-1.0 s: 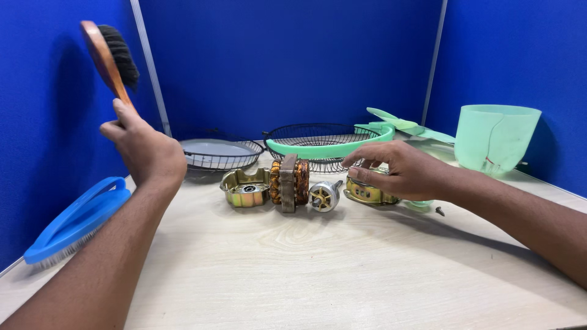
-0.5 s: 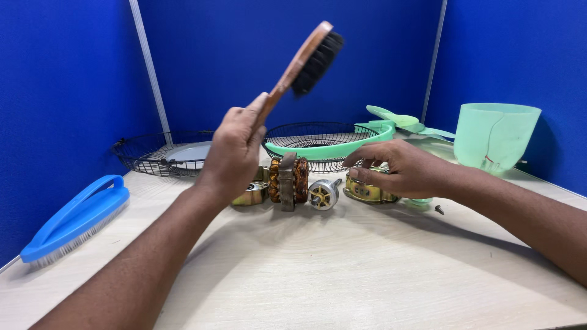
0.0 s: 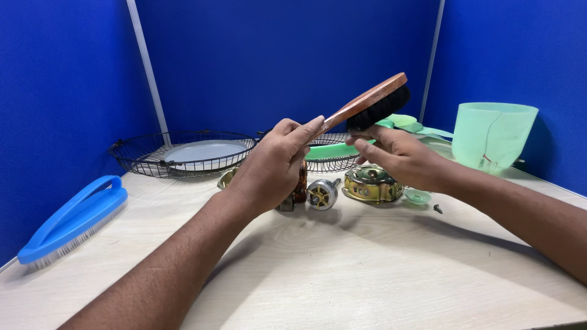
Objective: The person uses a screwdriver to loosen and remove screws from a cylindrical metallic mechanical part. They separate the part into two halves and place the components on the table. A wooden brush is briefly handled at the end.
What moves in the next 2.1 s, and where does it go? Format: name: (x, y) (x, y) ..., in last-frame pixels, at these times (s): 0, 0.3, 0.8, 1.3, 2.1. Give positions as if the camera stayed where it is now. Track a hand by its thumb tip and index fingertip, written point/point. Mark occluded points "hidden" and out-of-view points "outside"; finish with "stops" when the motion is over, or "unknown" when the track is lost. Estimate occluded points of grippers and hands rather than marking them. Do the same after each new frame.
wooden brush with black bristles: (353, 109) (386, 101) (377, 124) (373, 155) (371, 166)
silver motor rotor with shaft: (322, 194) (319, 194) (314, 194) (309, 194) hidden
left hand: (305, 146)/(318, 117) (350, 169)/(360, 123) (369, 183)/(368, 176) (304, 196)/(316, 183) (336, 177)/(336, 179)
right hand: (358, 145)/(346, 136) (384, 104)/(360, 115) (374, 119)/(372, 129) (353, 170)/(360, 140) (350, 171)/(354, 153)

